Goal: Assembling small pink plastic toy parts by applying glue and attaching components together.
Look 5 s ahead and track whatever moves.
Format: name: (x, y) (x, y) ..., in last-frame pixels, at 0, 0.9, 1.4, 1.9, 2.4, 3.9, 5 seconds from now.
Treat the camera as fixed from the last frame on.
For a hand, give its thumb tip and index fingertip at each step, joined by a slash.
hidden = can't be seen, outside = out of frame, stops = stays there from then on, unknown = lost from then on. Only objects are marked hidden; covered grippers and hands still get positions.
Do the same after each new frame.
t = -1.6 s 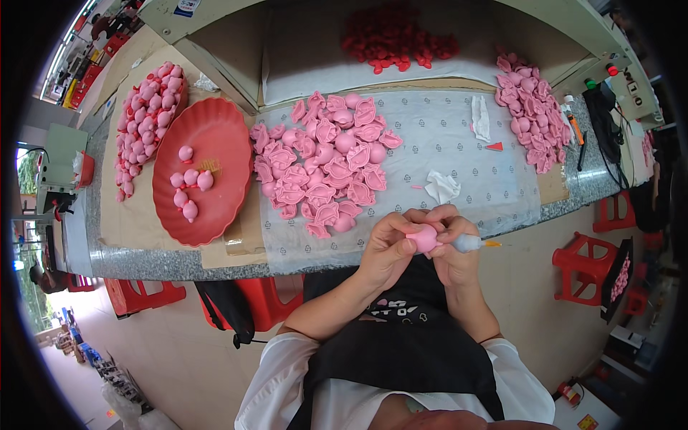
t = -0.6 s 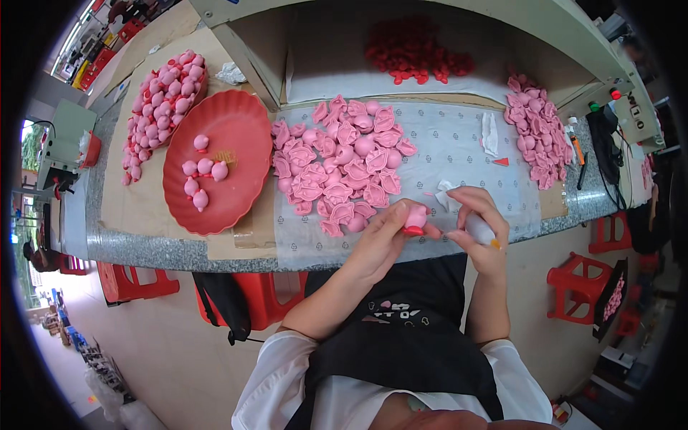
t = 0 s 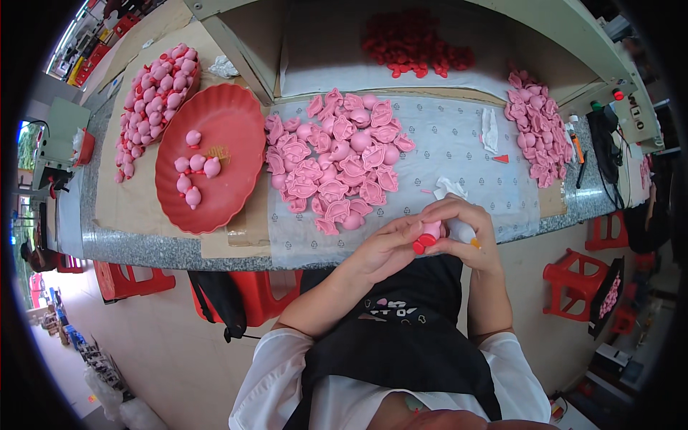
glue bottle with orange nozzle: (462, 231) (478, 204) (483, 201) (471, 229) (492, 193) (485, 211) (469, 228)
round pink toy with red feet: (428, 233) (421, 220) (422, 217) (435, 227) (213, 161) (223, 160) (223, 160)
pink toy half-shell: hidden hidden hidden hidden hidden (421, 197) (427, 217)
red toy feet piece: hidden hidden hidden hidden hidden (453, 196) (439, 211)
left hand: (412, 217)/(441, 223) (417, 226)/(429, 209) (411, 211)/(434, 209) (415, 208)/(438, 216) (234, 170)/(216, 150) (425, 204)/(425, 180) (431, 218)/(424, 211)
right hand: (427, 251)/(429, 222) (455, 208)/(458, 193) (451, 202)/(457, 182) (435, 240)/(433, 209) (462, 191)/(463, 170) (454, 204)/(457, 181) (435, 221)/(438, 199)

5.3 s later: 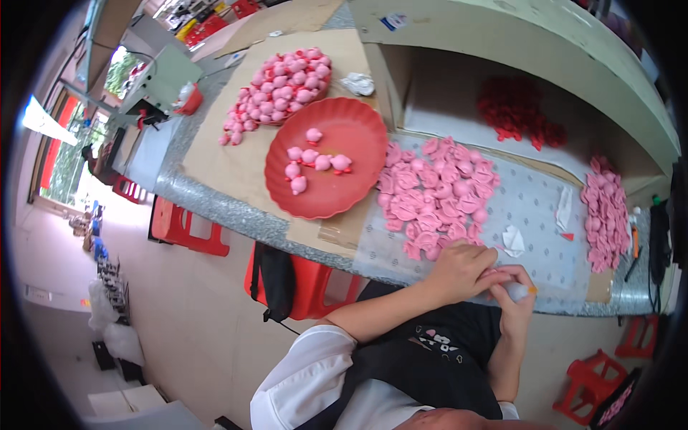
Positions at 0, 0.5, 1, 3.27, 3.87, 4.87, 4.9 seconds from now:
glue bottle with orange nozzle: (518, 291) (518, 296) (539, 288) (524, 321) stops
pink toy half-shell: (499, 267) (506, 270) (514, 273) hidden hidden (498, 280) (498, 281)
left hand: (501, 275)/(485, 268) (500, 284)/(481, 276) (510, 278)/(510, 260) unknown
right hand: (491, 286)/(497, 272) (493, 288)/(502, 281) (516, 279)/(523, 271) (497, 332)/(537, 316) (496, 334)/(537, 321) (497, 326)/(539, 319) (498, 326)/(539, 320)

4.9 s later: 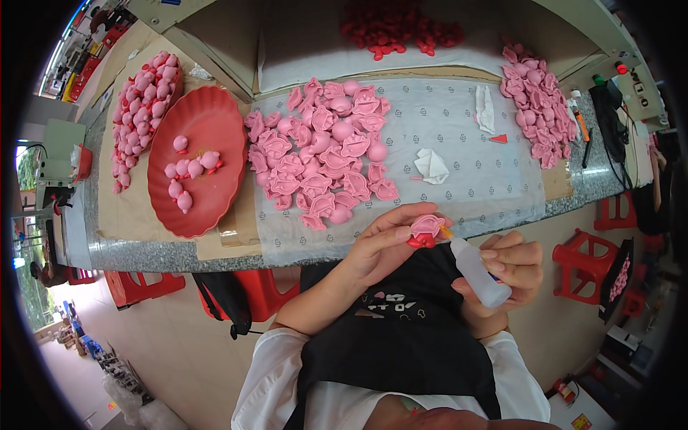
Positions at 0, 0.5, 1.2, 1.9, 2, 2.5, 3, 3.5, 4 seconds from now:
glue bottle with orange nozzle: (477, 272) (487, 269) (493, 269) (476, 275) (478, 277) (483, 275) (488, 275) (485, 272) (481, 285)
left hand: (406, 231)/(434, 205) (404, 229)/(431, 202) (404, 228)/(432, 199) (409, 230)/(430, 198) stops
right hand: (441, 286)/(492, 268) (451, 285)/(502, 262) (459, 284)/(509, 263) (442, 287)/(491, 270) (440, 288)/(492, 272) (451, 290)/(498, 269) (457, 293)/(505, 270) (452, 288)/(503, 268) (448, 304)/(500, 279)

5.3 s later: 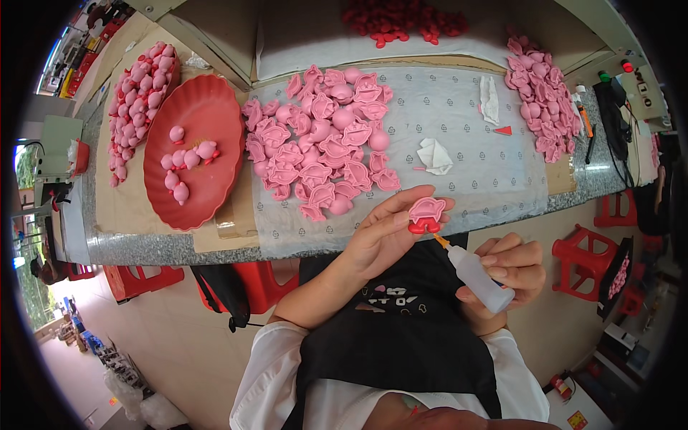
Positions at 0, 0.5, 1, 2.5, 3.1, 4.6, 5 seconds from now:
glue bottle with orange nozzle: hidden (481, 281) (474, 276) (526, 117) (520, 166) (458, 222) (452, 222)
pink toy half-shell: hidden (430, 211) (432, 213) (403, 195) (410, 197) (427, 227) (423, 234)
red toy feet piece: hidden (427, 227) (429, 231) (403, 212) (408, 214) (434, 245) (430, 250)
domed pink toy half-shell: hidden hidden hidden hidden (503, 154) (440, 227) (432, 232)

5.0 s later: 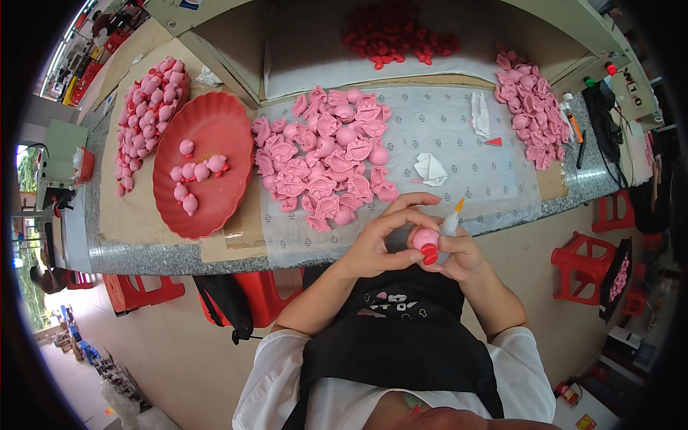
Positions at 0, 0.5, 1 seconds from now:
glue bottle with orange nozzle: (448, 228) (459, 259) (453, 253)
red toy feet piece: (429, 254) (410, 244) hidden
left hand: (420, 257)/(432, 223) (423, 256)/(426, 235) (395, 248)/(401, 232)
right hand: (442, 239)/(417, 231) (419, 254)/(435, 231) (405, 264)/(422, 235)

